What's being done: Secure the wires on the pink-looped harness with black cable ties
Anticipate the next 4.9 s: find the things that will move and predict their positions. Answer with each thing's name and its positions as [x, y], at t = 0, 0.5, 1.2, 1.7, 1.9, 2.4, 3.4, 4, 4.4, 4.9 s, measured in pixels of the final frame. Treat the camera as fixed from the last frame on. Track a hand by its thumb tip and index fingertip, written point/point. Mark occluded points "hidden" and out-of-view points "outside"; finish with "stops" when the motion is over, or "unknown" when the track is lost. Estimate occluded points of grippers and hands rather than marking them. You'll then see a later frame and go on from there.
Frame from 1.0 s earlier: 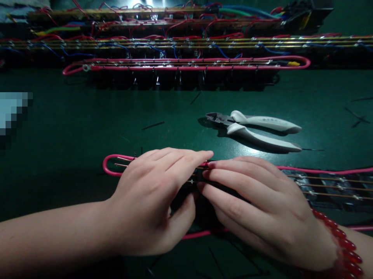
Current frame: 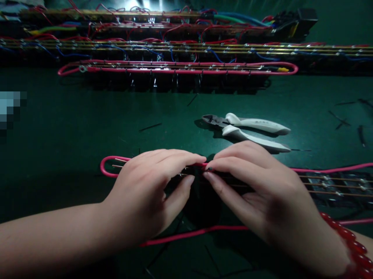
left hand: [190, 175]/[206, 162] [189, 168]/[204, 150] [192, 167]/[199, 166] [192, 164]/[197, 163] [193, 165]/[195, 164] [193, 165]/[200, 164] [200, 173]/[207, 167] [193, 169]/[205, 167] [192, 170]/[204, 167] [196, 170]/[205, 168]
right hand: [212, 173]/[207, 172] [212, 171]/[206, 169] [210, 167]/[208, 169] [208, 171]/[204, 171] [208, 171]/[205, 171] [209, 170]/[204, 171] [211, 169]/[207, 176] [210, 169]/[204, 170] [212, 177]/[204, 179] [222, 191]/[208, 186]

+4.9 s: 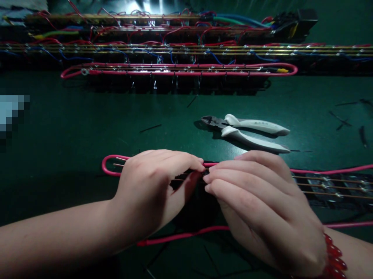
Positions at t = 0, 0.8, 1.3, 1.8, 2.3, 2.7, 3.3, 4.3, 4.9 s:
black cable tie: [202, 173] [204, 188] [202, 178] [197, 152] [201, 151] stops
left hand: [195, 171]/[204, 169] [191, 173]/[193, 172] [192, 192]/[202, 175] [193, 181]/[199, 162] [190, 181]/[204, 170] [188, 177]/[201, 166] [200, 236]/[205, 225] [199, 227]/[195, 224] [193, 181]/[203, 174]
right hand: [220, 191]/[207, 187] [219, 172]/[225, 167] [211, 188]/[212, 184] [209, 187]/[211, 184] [209, 192]/[209, 188] [210, 187]/[208, 185] [212, 190]/[208, 186] [212, 189]/[209, 186] [214, 194]/[207, 185]

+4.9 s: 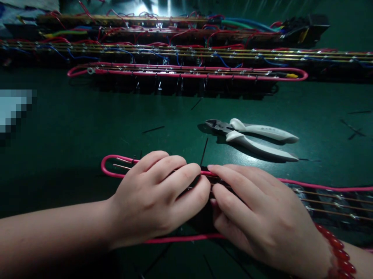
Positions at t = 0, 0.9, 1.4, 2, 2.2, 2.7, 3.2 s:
pink-looped wire harness: [251, 192] [230, 180] [226, 178] [226, 177] [227, 178] [231, 183] [232, 179]
left hand: [195, 187]/[206, 180] [192, 182]/[200, 158] [186, 174]/[193, 155] [189, 173]/[195, 154] [192, 181]/[200, 155] [192, 185]/[205, 170] [199, 219]/[204, 218]
right hand: [216, 202]/[209, 191] [212, 188]/[212, 168] [210, 185]/[217, 160] [209, 184]/[214, 161] [209, 187]/[213, 159] [210, 187]/[211, 169] [208, 184]/[210, 162]

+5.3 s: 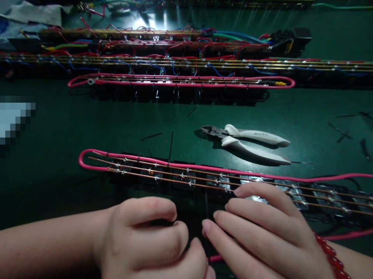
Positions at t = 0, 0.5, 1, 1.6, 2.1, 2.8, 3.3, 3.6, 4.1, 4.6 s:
black cable tie: [207, 208] [210, 200] [215, 201] [208, 187] [201, 184] [209, 174] stops
left hand: [195, 256]/[195, 271] [193, 184]/[198, 157] [191, 187]/[198, 166] [192, 188]/[202, 167] [190, 186]/[197, 164] [194, 187]/[207, 168] [194, 188]/[209, 171] stops
right hand: [231, 246]/[204, 237] [222, 222]/[206, 225] [220, 199]/[208, 196] [215, 200]/[206, 189] [216, 196]/[203, 186] [214, 181]/[209, 177] [216, 177]/[211, 176] stops

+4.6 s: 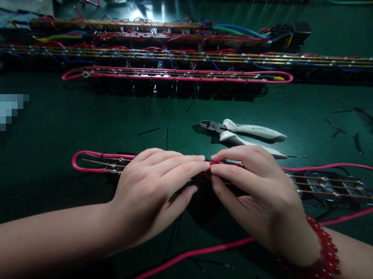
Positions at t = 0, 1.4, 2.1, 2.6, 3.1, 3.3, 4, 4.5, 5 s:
left hand: [192, 182]/[207, 166] [191, 181]/[209, 174] [192, 181]/[208, 173] [192, 181]/[204, 171] [192, 182]/[204, 169] [192, 182]/[205, 169] [192, 184]/[208, 173] [190, 182]/[204, 172] [193, 185]/[211, 174]
right hand: [214, 172]/[208, 171] [215, 177]/[213, 179] [215, 174]/[213, 175] [215, 178]/[213, 177] [210, 179]/[210, 170] [211, 178]/[211, 173] [217, 174]/[213, 175] [221, 175]/[218, 178] [220, 173]/[217, 176]

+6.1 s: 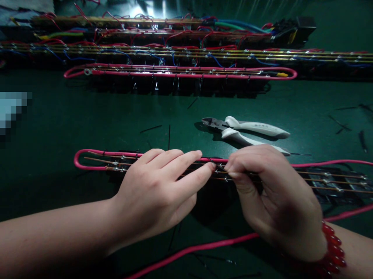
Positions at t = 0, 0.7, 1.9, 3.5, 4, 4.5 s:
pink-looped wire harness: [226, 174] [226, 173] [225, 172] [225, 171] [227, 172] [245, 176]
black cable tie: [218, 166] [213, 166] [214, 167] [215, 166] [214, 166] [207, 155]
left hand: [193, 182]/[210, 168] [193, 179]/[209, 167] [195, 182]/[208, 165] [166, 215]/[182, 203] [194, 182]/[210, 170] [201, 151]/[205, 155]
right hand: [231, 169]/[229, 175] [224, 172]/[219, 173] [225, 172]/[221, 177] [225, 175]/[219, 172] [225, 175]/[218, 173] [218, 174]/[219, 159]

